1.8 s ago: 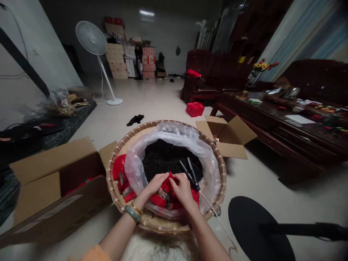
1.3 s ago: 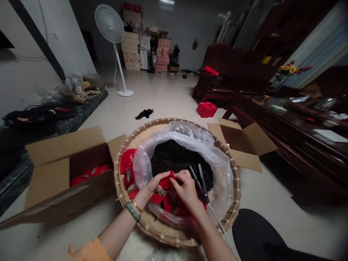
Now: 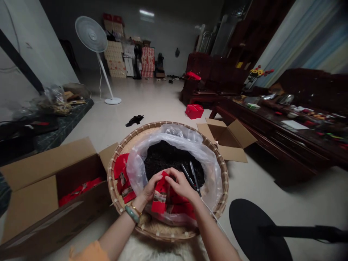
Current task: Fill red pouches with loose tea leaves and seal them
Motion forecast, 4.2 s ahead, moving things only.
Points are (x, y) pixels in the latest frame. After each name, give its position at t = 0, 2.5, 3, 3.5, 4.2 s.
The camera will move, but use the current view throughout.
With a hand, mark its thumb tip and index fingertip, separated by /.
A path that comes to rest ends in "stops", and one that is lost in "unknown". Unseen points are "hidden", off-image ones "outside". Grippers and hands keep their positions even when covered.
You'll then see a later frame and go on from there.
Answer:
large cardboard box of red pouches: (61, 193) hidden (96, 215) (92, 210) (92, 210)
right hand: (166, 178)/(165, 179) (181, 187)/(181, 189) (187, 189)/(186, 191) (194, 183)/(192, 184) (193, 185)/(192, 186)

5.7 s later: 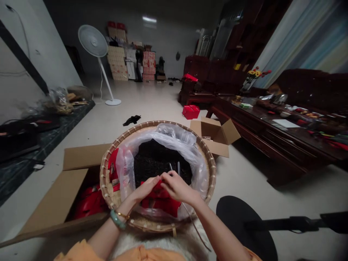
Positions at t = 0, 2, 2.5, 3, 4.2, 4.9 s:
red tea pouch: (159, 186) (137, 163) (140, 163) (140, 161) (150, 160) (144, 161)
left hand: (160, 175)/(163, 189) (143, 164)/(137, 155) (143, 164)/(139, 155) (143, 163)/(139, 152) (152, 162)/(149, 152) (148, 161)/(143, 152)
right hand: (162, 184)/(161, 186) (156, 158)/(151, 153) (154, 174)/(147, 162) (153, 173)/(150, 166) (158, 151)/(152, 146) (159, 169)/(155, 166)

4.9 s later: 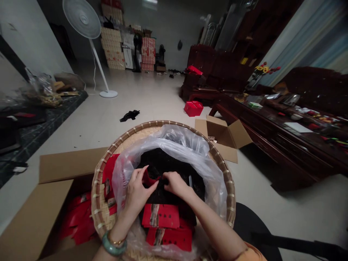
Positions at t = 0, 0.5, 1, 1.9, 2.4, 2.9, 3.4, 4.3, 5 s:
red tea pouch: (151, 179) (162, 176) (159, 178) (160, 187) (161, 181) (166, 190) (165, 191) (166, 191) (168, 184)
left hand: (155, 180)/(149, 166) (165, 178)/(161, 163) (162, 178)/(158, 166) (165, 192)/(167, 184) (165, 186)/(164, 179) (166, 174)/(168, 177) (165, 173)/(166, 179) (165, 174)/(165, 176) (174, 191)/(172, 182)
right hand: (167, 186)/(162, 181) (172, 170)/(166, 165) (168, 182)/(163, 179) (178, 175)/(176, 168) (177, 166)/(173, 164) (168, 174)/(171, 181) (166, 174)/(175, 181) (170, 176)/(171, 173) (177, 173)/(173, 181)

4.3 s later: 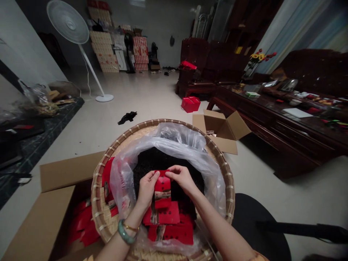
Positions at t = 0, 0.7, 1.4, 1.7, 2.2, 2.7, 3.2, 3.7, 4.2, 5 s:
red tea pouch: (163, 189) (164, 182) (165, 184) (160, 180) (162, 188) (161, 190) (165, 195) (163, 192) (161, 194) (164, 202)
black handheld heat sealer: (189, 202) (189, 202) (189, 202) (189, 202) (189, 202) (189, 202) (189, 202) (185, 189) (184, 192) (176, 185)
left hand: (160, 172)/(161, 175) (171, 188)/(168, 180) (169, 189)/(170, 179) (168, 184)/(165, 178) (167, 182)/(169, 178) (164, 177)/(165, 176) (169, 183)/(170, 180) (168, 184)/(168, 177) (167, 185)/(168, 181) (174, 195)/(174, 190)
right hand: (165, 174)/(167, 171) (171, 171)/(168, 178) (177, 181)/(174, 182) (178, 169)/(173, 165) (163, 177)/(164, 174) (165, 175)/(164, 175) (166, 178)/(166, 179) (184, 194)/(188, 173) (184, 198)/(190, 175) (175, 192)/(170, 182)

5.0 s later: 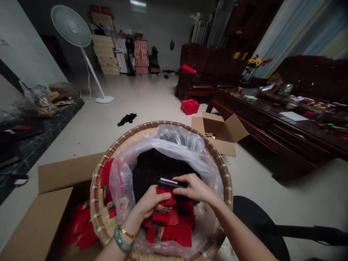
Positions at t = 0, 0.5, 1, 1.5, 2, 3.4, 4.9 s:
red tea pouch: (163, 203) (163, 203) (161, 195) (161, 190) (161, 196) (157, 189) (50, 200)
black handheld heat sealer: (175, 184) (174, 183) (173, 177) (174, 173) (174, 181) (181, 179) (194, 193)
left hand: (173, 195)/(173, 191) (174, 198)/(174, 192) (159, 176)/(172, 184) (160, 173)/(171, 181) (161, 176)/(172, 184) (160, 174)/(164, 175) unknown
right hand: (174, 192)/(169, 182) (173, 189)/(170, 184) (171, 181)/(169, 175) (176, 173)/(172, 177) (172, 182)/(169, 175) (179, 183)/(178, 173) (131, 177)/(128, 166)

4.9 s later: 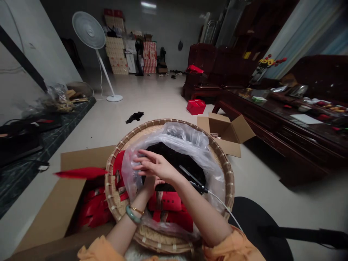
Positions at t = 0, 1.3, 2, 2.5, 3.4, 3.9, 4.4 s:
red tea pouch: (82, 173) (62, 207) stops
red tea pouch: (166, 202) (171, 192) (170, 186) (172, 177) (168, 185) (169, 186) (172, 179)
right hand: (144, 160)/(140, 153) (179, 183)/(174, 183) (180, 179)/(176, 178) (178, 178)/(177, 166) (177, 182)/(172, 170) (177, 183)/(171, 176) (181, 179)/(181, 184)

